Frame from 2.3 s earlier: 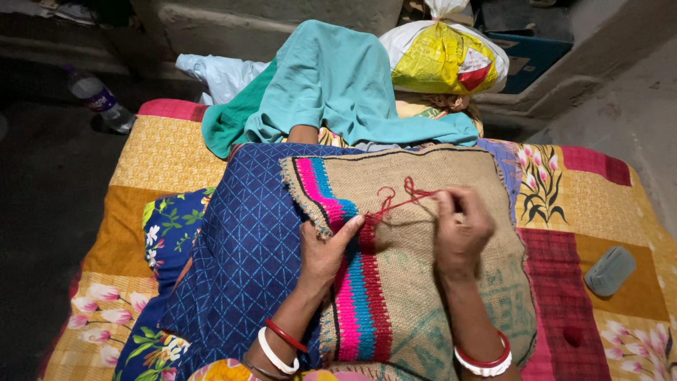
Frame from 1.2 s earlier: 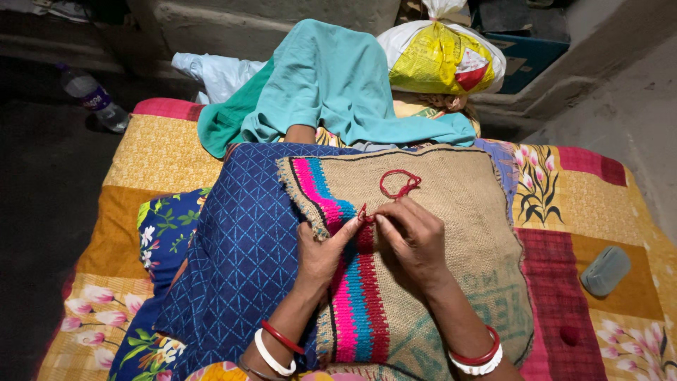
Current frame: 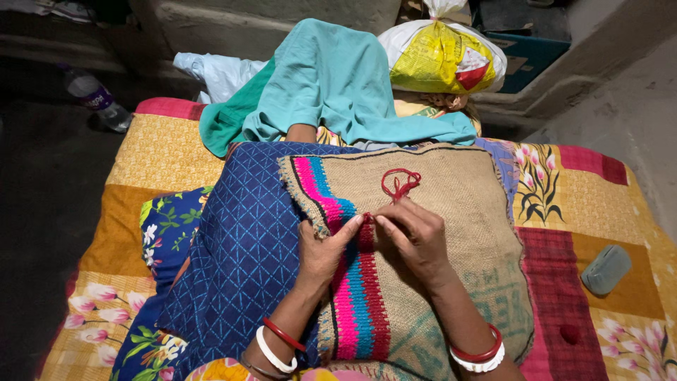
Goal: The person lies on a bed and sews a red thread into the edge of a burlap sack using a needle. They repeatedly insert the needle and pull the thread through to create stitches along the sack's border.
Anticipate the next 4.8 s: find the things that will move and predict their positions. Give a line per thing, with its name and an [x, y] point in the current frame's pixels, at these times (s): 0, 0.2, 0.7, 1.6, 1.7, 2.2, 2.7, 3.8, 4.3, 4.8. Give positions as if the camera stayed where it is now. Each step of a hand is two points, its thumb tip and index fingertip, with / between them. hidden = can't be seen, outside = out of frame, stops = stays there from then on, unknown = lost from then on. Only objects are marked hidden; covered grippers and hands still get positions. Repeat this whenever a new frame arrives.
right hand: [379, 218]/[380, 212] [397, 205]/[399, 204] [403, 203]/[405, 203] [400, 204]/[401, 203] [406, 203]/[398, 199] [444, 206]/[444, 194] [376, 247]/[371, 242] [375, 245]/[368, 239] stops

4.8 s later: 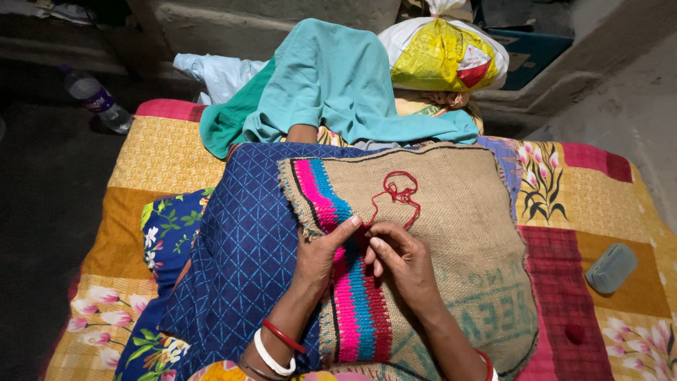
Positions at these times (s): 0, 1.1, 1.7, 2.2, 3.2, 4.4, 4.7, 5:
red thread with needle: [398, 195] [398, 195] [393, 192] [386, 205] [398, 199] [383, 201] [379, 192] [379, 192]
right hand: [373, 242]/[367, 233] [372, 240]/[374, 230] [424, 177]/[422, 179] [421, 197]/[407, 193] [471, 170]/[475, 163] [411, 191]/[405, 185] [378, 215]/[374, 204] [386, 205]/[384, 199]

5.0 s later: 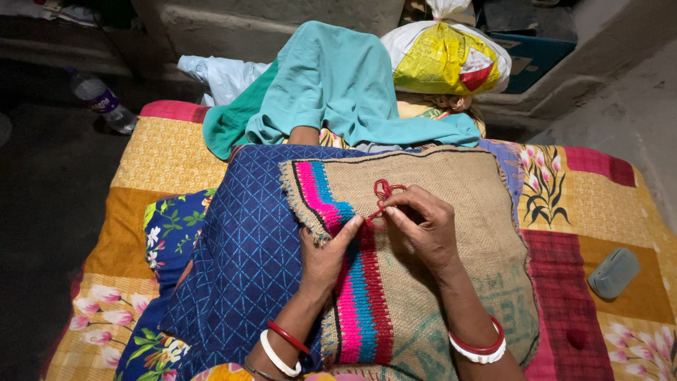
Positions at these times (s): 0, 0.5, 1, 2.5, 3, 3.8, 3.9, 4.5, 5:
red thread with needle: [383, 196] [411, 194] [388, 193] [401, 195] stops
right hand: [389, 209]/[388, 202] [446, 180]/[447, 172] [380, 213]/[382, 209] [441, 179]/[440, 157] [392, 238]/[387, 234] [380, 239]/[372, 236] stops

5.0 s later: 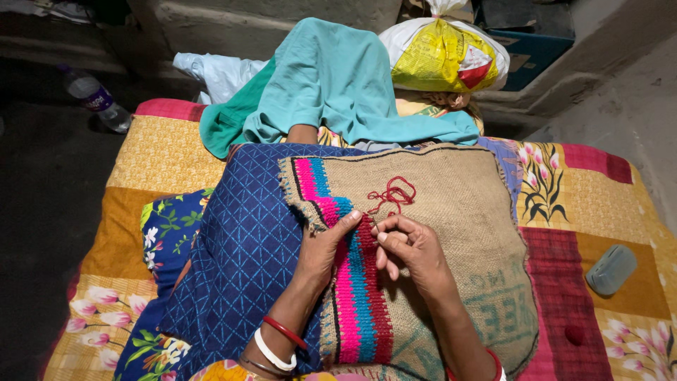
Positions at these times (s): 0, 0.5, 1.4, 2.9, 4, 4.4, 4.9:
red thread with needle: [396, 195] [395, 194] [394, 192] [371, 197] [379, 195] [387, 196] [379, 203]
left hand: [354, 215]/[351, 206] [354, 215]/[350, 203] [354, 215]/[351, 204] [365, 225]/[357, 204] [362, 219]/[352, 198] stops
right hand: [381, 234]/[375, 234] [381, 231]/[376, 232] [377, 230]/[373, 231] [374, 211]/[370, 205] [382, 211]/[383, 204] [418, 188]/[414, 188] [395, 202]/[389, 193]

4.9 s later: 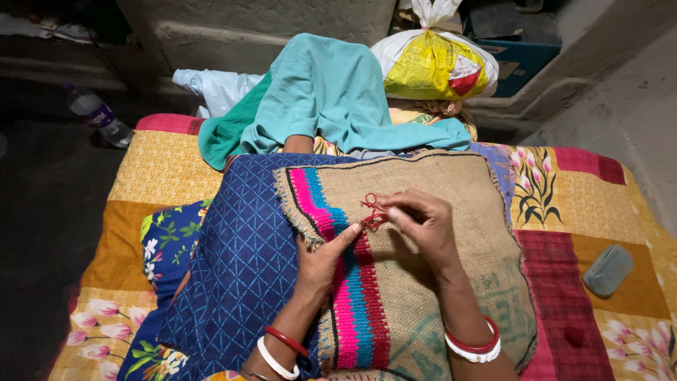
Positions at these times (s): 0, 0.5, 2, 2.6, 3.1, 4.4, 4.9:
red thread with needle: [373, 213] [413, 197] [386, 196] [396, 195] [403, 197] [397, 201] [398, 200]
right hand: [389, 211]/[383, 203] [465, 172]/[463, 169] [389, 204]/[390, 201] [415, 191]/[415, 190] [463, 204]/[479, 179] [372, 246]/[365, 243] [370, 245]/[363, 242]

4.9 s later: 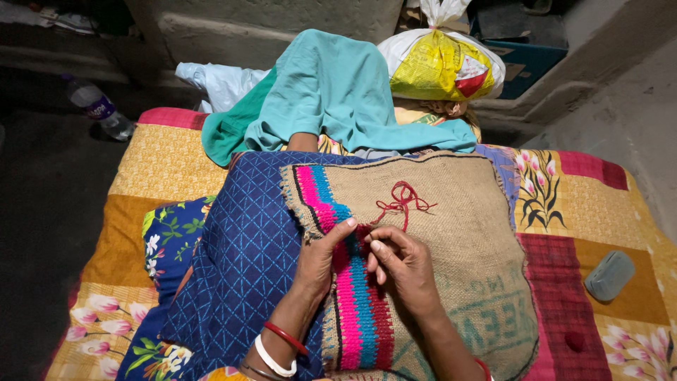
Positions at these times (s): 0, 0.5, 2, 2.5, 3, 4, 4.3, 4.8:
red thread with needle: [403, 200] [400, 201] [402, 195] [391, 214] [400, 205] [419, 202] stops
left hand: [351, 223]/[347, 214] [352, 225]/[348, 211] [364, 238]/[359, 223] [367, 234]/[355, 217] [367, 236]/[356, 221] [367, 235]/[354, 220] [366, 235]/[357, 221] [368, 233]/[356, 226]
right hand: [374, 245]/[367, 242] [371, 246]/[372, 233] [377, 217]/[375, 214] [415, 211]/[403, 197] [379, 227]/[381, 224] [392, 232]/[388, 219] [380, 228]/[380, 224] [458, 211]/[457, 195]

